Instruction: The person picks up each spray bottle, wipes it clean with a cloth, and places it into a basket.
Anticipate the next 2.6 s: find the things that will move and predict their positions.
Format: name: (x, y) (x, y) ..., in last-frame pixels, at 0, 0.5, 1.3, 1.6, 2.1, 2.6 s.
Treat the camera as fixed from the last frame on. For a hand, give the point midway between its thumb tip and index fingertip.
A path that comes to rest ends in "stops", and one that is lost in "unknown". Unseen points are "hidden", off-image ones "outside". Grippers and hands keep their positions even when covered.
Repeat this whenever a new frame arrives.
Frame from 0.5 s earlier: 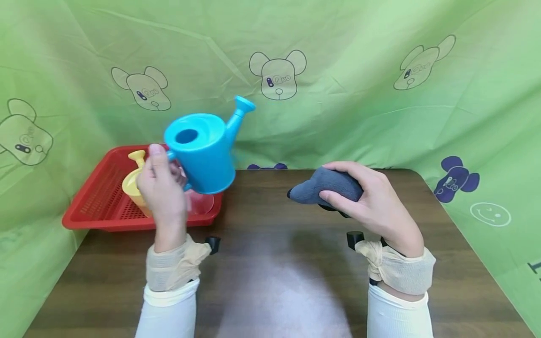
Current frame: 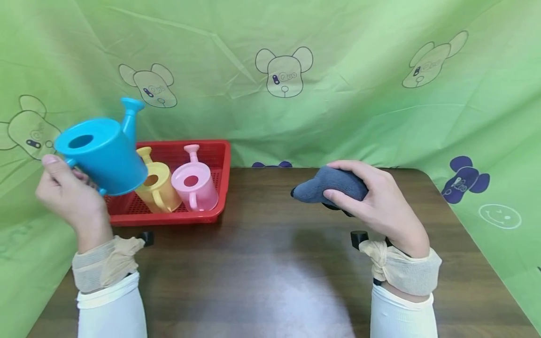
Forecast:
blue plastic watering can: (105, 157) (89, 173) (119, 186) (125, 188) (125, 190) (129, 191)
dark gray cloth: (330, 187) (324, 187) (316, 187) (313, 188) (317, 195) (324, 194)
left hand: (67, 167) (58, 176) (95, 187) (99, 188) (102, 194) (115, 212)

